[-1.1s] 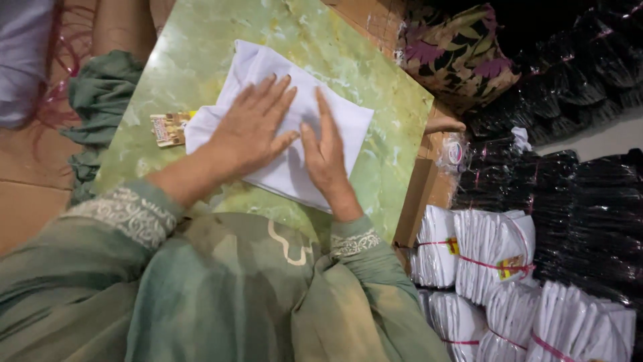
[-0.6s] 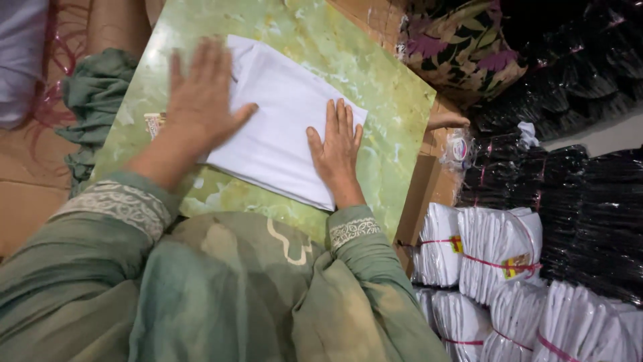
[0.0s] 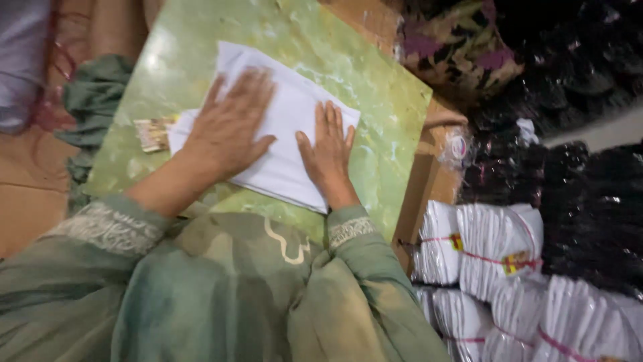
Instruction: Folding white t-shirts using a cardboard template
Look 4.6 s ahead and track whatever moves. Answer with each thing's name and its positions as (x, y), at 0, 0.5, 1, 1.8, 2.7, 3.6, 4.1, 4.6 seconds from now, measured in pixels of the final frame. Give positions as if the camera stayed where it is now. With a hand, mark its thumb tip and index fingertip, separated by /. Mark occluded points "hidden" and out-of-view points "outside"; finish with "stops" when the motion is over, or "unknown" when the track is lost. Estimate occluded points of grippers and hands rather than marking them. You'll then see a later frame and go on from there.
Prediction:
folded white t-shirt with tag: (273, 127) (267, 137) (270, 129) (265, 126) (263, 123) (261, 126) outside hidden
left hand: (270, 139)/(269, 81) (270, 123)/(265, 77) (268, 121)/(261, 71) (253, 114)/(240, 68) (192, 86)/(176, 70) (223, 99)/(223, 93) outside unknown
right hand: (298, 136)/(319, 108) (328, 114)/(350, 93) (312, 178)/(331, 147) (276, 187)/(294, 147) (275, 185)/(292, 146) (318, 174)/(329, 146) (312, 174)/(321, 147) (304, 179)/(309, 153)

